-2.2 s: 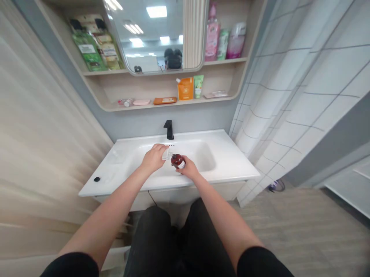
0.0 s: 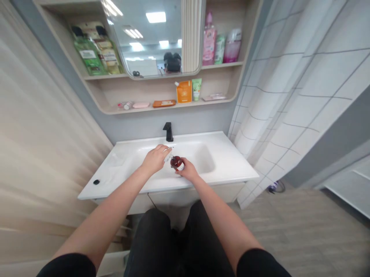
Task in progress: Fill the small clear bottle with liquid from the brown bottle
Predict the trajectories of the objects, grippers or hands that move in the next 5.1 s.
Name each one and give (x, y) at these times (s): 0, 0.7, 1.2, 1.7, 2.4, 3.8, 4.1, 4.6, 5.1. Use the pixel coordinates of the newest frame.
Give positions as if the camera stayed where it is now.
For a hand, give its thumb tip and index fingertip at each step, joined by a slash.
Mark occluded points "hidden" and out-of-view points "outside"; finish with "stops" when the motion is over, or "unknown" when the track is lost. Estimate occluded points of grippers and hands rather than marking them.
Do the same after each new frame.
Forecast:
brown bottle: (177, 163) (177, 163) (177, 163) (180, 161) (181, 161) (188, 160) (218, 151) (228, 151) (227, 152)
small clear bottle: (168, 157) (169, 156) (170, 154) hidden hidden hidden (155, 168) (155, 168) (160, 168)
left hand: (162, 158)/(173, 150) (163, 156)/(175, 151) (166, 155)/(176, 151) (173, 154)/(181, 151) (177, 155)/(186, 155) unknown
right hand: (176, 172)/(178, 160) (176, 171)/(178, 160) (176, 171)/(178, 160) (176, 169)/(180, 158) (176, 168)/(181, 158) (184, 163)/(189, 156) (211, 154)/(219, 147) (222, 154)/(233, 147) (171, 178)/(172, 162)

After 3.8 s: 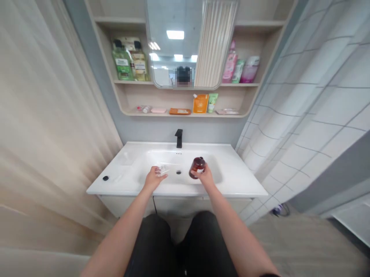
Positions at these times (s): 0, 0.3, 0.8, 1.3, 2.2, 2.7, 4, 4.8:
brown bottle: (197, 168) (227, 163) (237, 164) stops
small clear bottle: hidden (165, 172) (164, 171) (169, 172) (178, 171) stops
clear pump cap with tube: hidden hidden hidden hidden hidden (159, 168) (172, 169) (173, 170)
right hand: (194, 171)/(199, 165) (221, 165)/(229, 159) (232, 167)/(243, 161) (180, 184)/(182, 168) (177, 178)/(180, 169) stops

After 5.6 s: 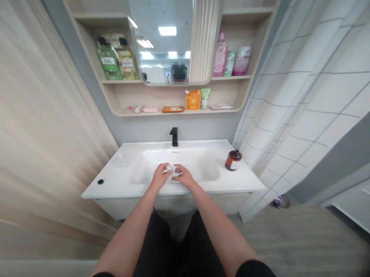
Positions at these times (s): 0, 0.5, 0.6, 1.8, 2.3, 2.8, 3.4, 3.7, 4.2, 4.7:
brown bottle: (233, 160) (233, 160) (233, 160) (233, 160) (233, 160) (233, 160) (233, 160) (234, 160) (228, 159) (184, 173)
small clear bottle: (175, 172) (176, 171) (176, 171) (118, 168) (116, 164) (113, 169) stops
black bottle cap: (101, 182) (101, 182) (101, 182) hidden hidden hidden (104, 181) (137, 177) (158, 177) (173, 166)
left hand: (171, 170)/(169, 165) (171, 170)/(169, 166) (171, 170)/(169, 166) (124, 171)/(115, 165) (121, 167)/(111, 162) (109, 181)/(105, 176) (107, 182)/(106, 179) (141, 177)/(139, 175) (161, 177)/(160, 176) (175, 168)/(173, 165)
right hand: (172, 179)/(173, 166) (172, 178)/(174, 165) (172, 177)/(174, 165) (173, 174)/(172, 168) (173, 174)/(173, 169) (179, 171)/(179, 165) (235, 170)/(250, 164) (224, 166)/(241, 157) (220, 161)/(230, 159) (179, 180)/(184, 167)

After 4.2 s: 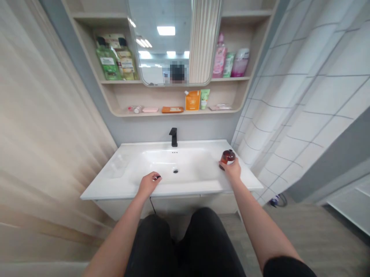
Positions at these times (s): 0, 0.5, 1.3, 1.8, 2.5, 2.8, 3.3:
brown bottle: (227, 159) (184, 173) (181, 177) (181, 178) (181, 177) (181, 178) (172, 178)
black bottle cap: (157, 177) (173, 166) (180, 168) (181, 170) (180, 169) (179, 168) (170, 169)
left hand: (161, 178)/(160, 177) (174, 168)/(173, 166) (182, 168)/(182, 167) (176, 170)/(181, 162) (180, 169)/(181, 162) (181, 168)/(180, 163) (175, 176)/(169, 166)
right hand: (219, 161)/(229, 158) (179, 180)/(184, 167) (176, 185)/(179, 171) (177, 186)/(179, 172) (177, 185)/(178, 171) (177, 186)/(178, 171) (175, 190)/(176, 167)

